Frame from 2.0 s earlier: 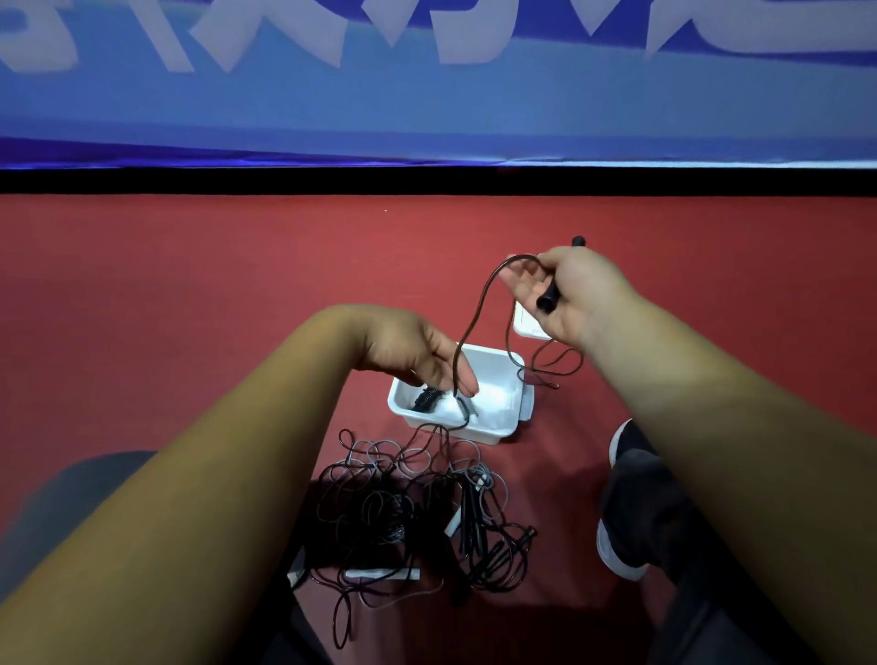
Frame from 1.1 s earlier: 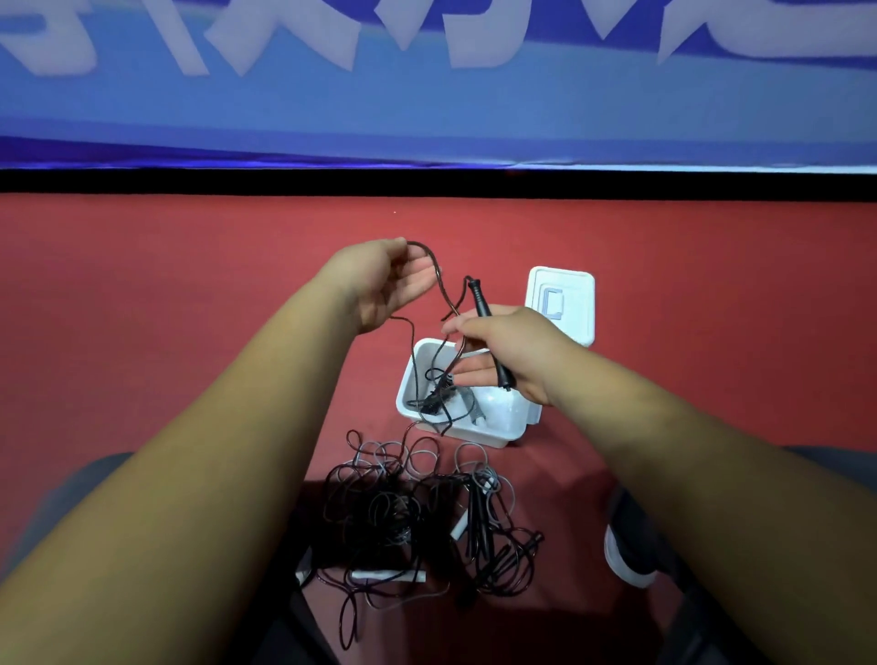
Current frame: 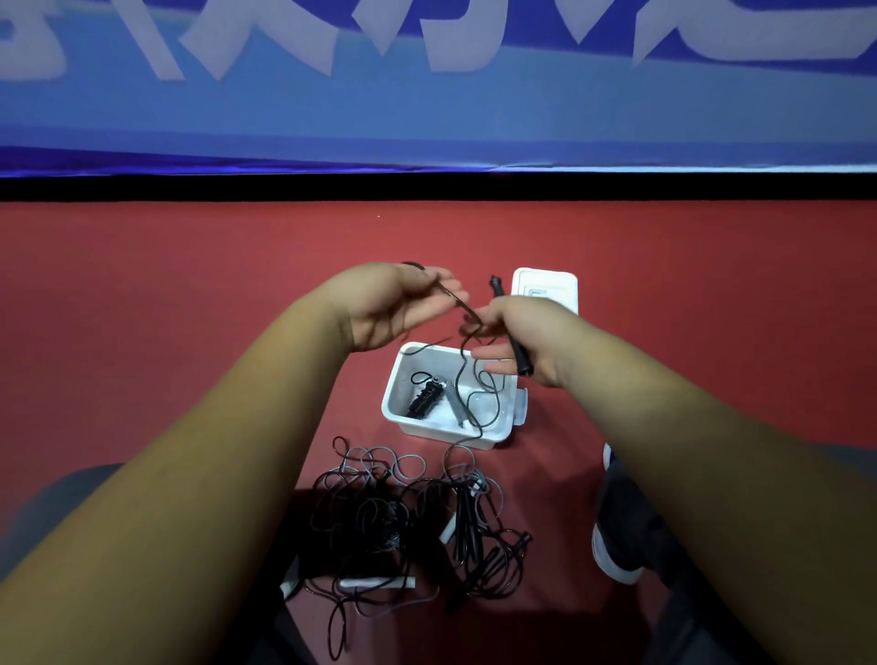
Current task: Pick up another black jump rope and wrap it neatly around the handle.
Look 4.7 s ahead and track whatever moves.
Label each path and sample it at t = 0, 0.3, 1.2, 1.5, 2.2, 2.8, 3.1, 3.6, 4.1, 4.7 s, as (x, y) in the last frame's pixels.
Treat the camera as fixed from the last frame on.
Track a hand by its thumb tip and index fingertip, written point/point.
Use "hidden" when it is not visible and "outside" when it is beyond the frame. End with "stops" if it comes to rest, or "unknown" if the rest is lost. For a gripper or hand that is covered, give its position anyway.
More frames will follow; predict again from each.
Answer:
black jump rope: (507, 326) (474, 331) (537, 283) (501, 337) (466, 321) (463, 317) (493, 298) (540, 270) (499, 345) (463, 357)
left hand: (434, 279)/(451, 280) (391, 266)/(410, 270) (450, 345)/(468, 355) (433, 284)/(448, 281) (396, 260)/(411, 259) (400, 258)/(415, 257) (397, 286)/(417, 287) (474, 350)/(479, 359) (435, 293)/(454, 282) (342, 273)/(358, 248)
right hand: (478, 324)/(463, 326) (444, 324)/(435, 333) (514, 261)/(502, 272) (475, 340)/(456, 342) (437, 312)/(425, 301) (435, 302)/(425, 299) (462, 273)/(462, 274) (522, 238)/(527, 241) (481, 341)/(464, 336) (440, 350)/(428, 360)

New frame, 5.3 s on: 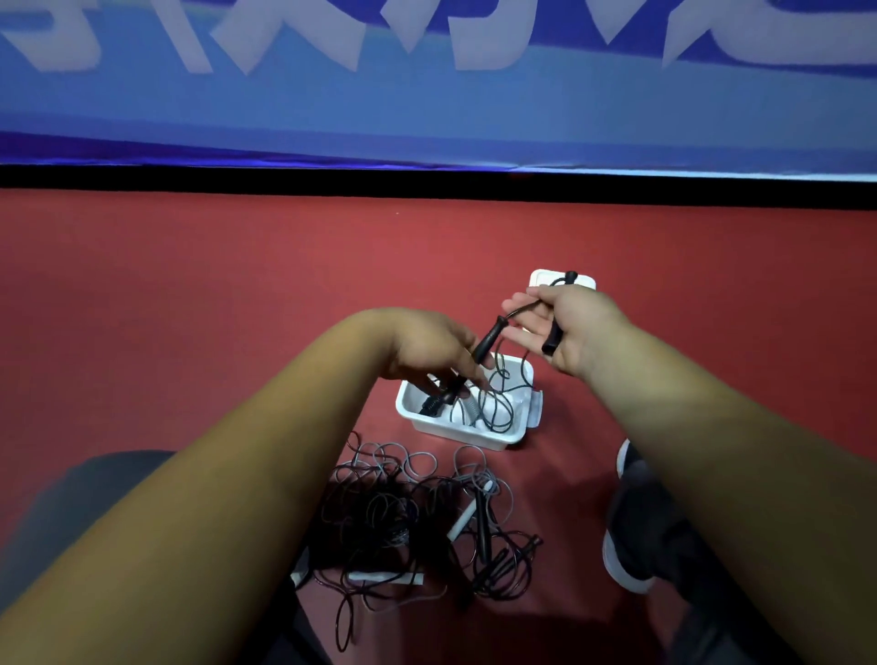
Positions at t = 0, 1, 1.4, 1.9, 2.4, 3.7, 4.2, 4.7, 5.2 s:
black jump rope: (528, 326) (484, 354) (483, 330) (487, 283) (493, 287) (494, 277) (571, 214) (536, 242) (462, 346)
left hand: (475, 377)/(483, 373) (431, 326)/(465, 293) (448, 300)/(464, 304) (445, 267)/(452, 279) (458, 258)/(458, 262) (441, 220)/(446, 252) (482, 325)/(504, 321) (443, 277)/(449, 275) (463, 296)/(477, 285)
right hand: (533, 299)/(523, 296) (467, 337)/(456, 350) (450, 322)/(467, 331) (495, 300)/(500, 306) (468, 281)/(461, 304) (463, 287)/(450, 304) (536, 203)/(510, 217) (504, 242)/(487, 257) (462, 403)/(423, 403)

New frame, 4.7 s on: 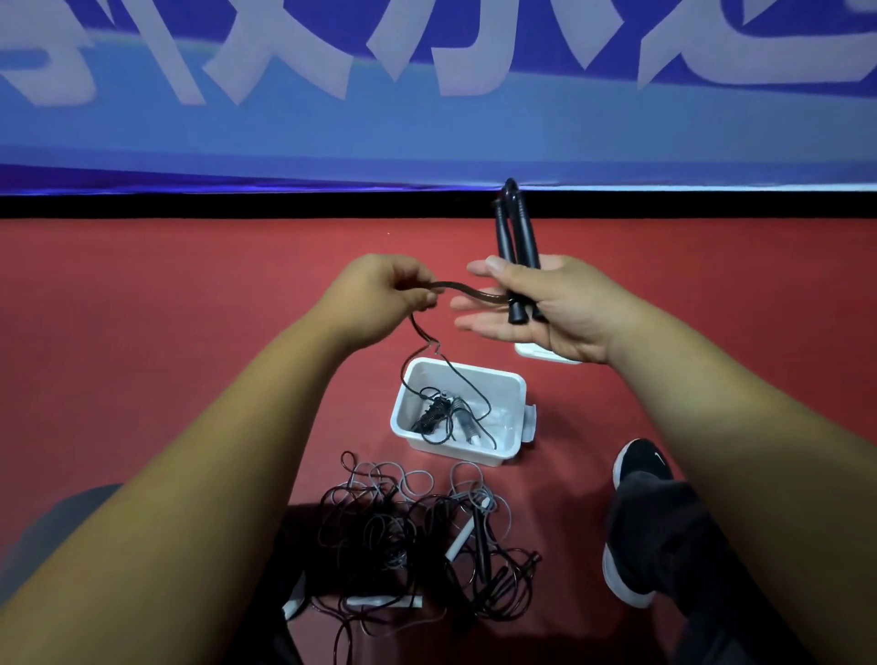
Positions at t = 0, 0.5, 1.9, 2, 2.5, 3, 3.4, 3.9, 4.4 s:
black jump rope: (518, 263) (450, 366) (491, 304) (494, 297) (491, 293) (481, 298) (470, 306) (493, 294) (498, 293)
left hand: (430, 299)/(436, 296) (450, 317)/(463, 306) (435, 324)/(419, 330) (443, 308)/(432, 327) (476, 261)/(459, 293) (472, 254)/(469, 307) (460, 274)/(469, 283) (465, 289)/(466, 318) (470, 306)/(472, 322)
right hand: (486, 265)/(472, 278) (450, 423)/(413, 423) (467, 321)/(467, 321) (469, 309)/(468, 315) (470, 320)/(477, 317) (465, 325)/(464, 323) (447, 340)/(456, 331) (483, 321)/(483, 310) (490, 260)/(486, 294)

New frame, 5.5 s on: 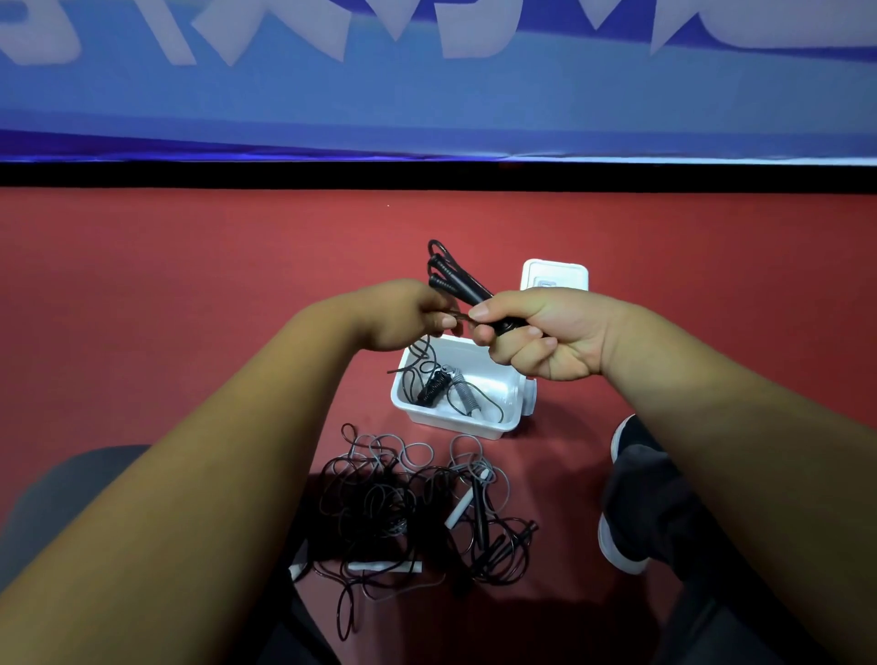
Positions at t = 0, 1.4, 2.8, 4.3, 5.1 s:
black jump rope: (470, 292) (469, 333) (514, 259) (452, 354) (489, 289)
left hand: (451, 321)/(460, 327) (432, 257)/(475, 274) (426, 330)/(437, 339) (448, 294)/(456, 287) (434, 336)/(432, 319)
right hand: (477, 318)/(480, 327) (475, 367)/(481, 363) (502, 277)/(511, 275) (468, 388)/(457, 379) (475, 305)/(488, 311)

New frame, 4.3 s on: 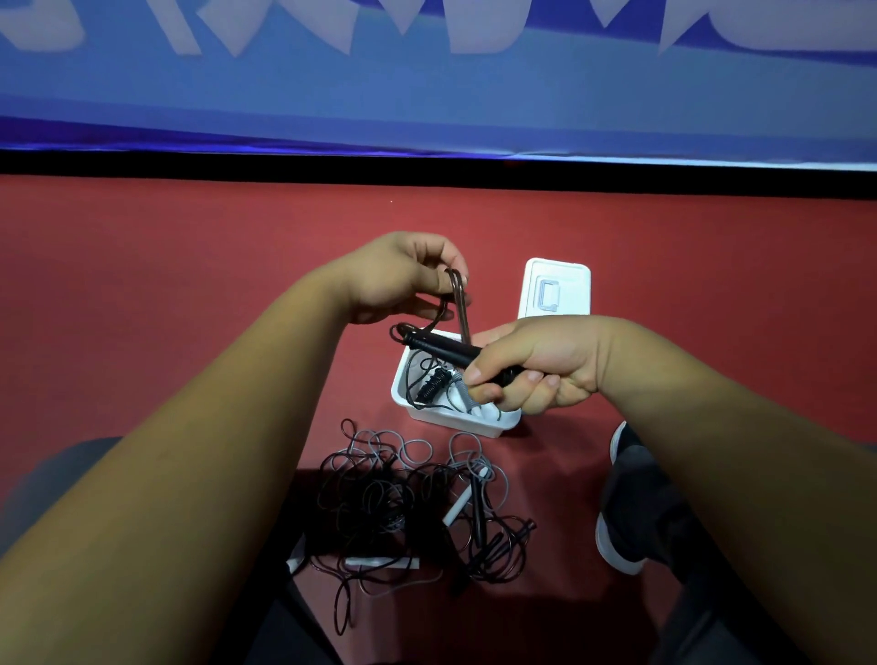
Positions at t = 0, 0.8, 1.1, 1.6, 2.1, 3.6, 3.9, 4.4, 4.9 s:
black jump rope: (456, 351) (494, 286) (514, 262) (492, 267) (488, 279) (507, 241) (505, 244) (475, 310) (476, 331)
left hand: (453, 291)/(462, 284) (437, 332)/(436, 315) (472, 293)/(452, 311) (461, 230)/(473, 233) (449, 258)/(466, 243) (472, 299)/(466, 315) (464, 291)/(470, 291) (459, 294)/(471, 282) (463, 287)/(476, 277)
right hand: (472, 385)/(461, 376) (480, 302)/(492, 308) (509, 251)/(504, 274) (483, 271)/(478, 275) (476, 285)/(461, 294) (491, 252)/(503, 256) (493, 257)/(507, 263) (484, 339)/(455, 339) (486, 354)/(500, 348)

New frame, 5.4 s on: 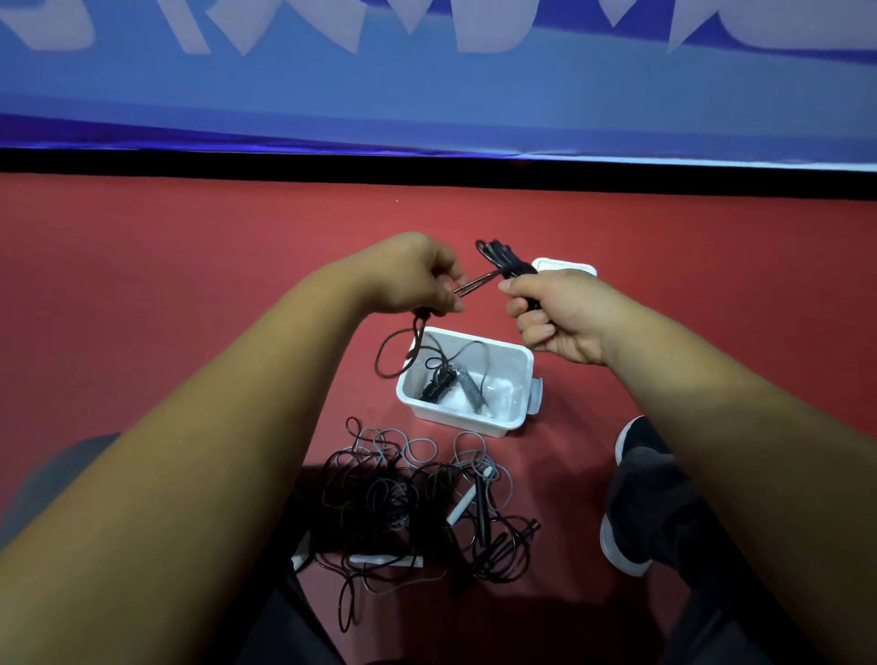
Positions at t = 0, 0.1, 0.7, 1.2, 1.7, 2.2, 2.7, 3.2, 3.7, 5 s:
black jump rope: (514, 269) (513, 261) (539, 245) (508, 249) (513, 241) (514, 245) (477, 282) (480, 332) (510, 279) (516, 259)
left hand: (457, 307)/(463, 293) (462, 299)/(463, 297) (462, 302)/(483, 283) (462, 313)/(461, 308) (472, 296)/(467, 303) (467, 302)/(463, 314) (451, 294)/(461, 288) (464, 288)/(472, 276) (467, 312)/(472, 295) (460, 280)/(463, 285)
right hand: (501, 291)/(511, 288) (494, 272)/(504, 281) (534, 234)/(534, 247) (492, 250)/(484, 241) (499, 238)/(491, 221) (505, 244)/(495, 240) (478, 292)/(482, 321) (479, 351)/(485, 348) (499, 291)/(506, 297) (510, 234)/(493, 281)

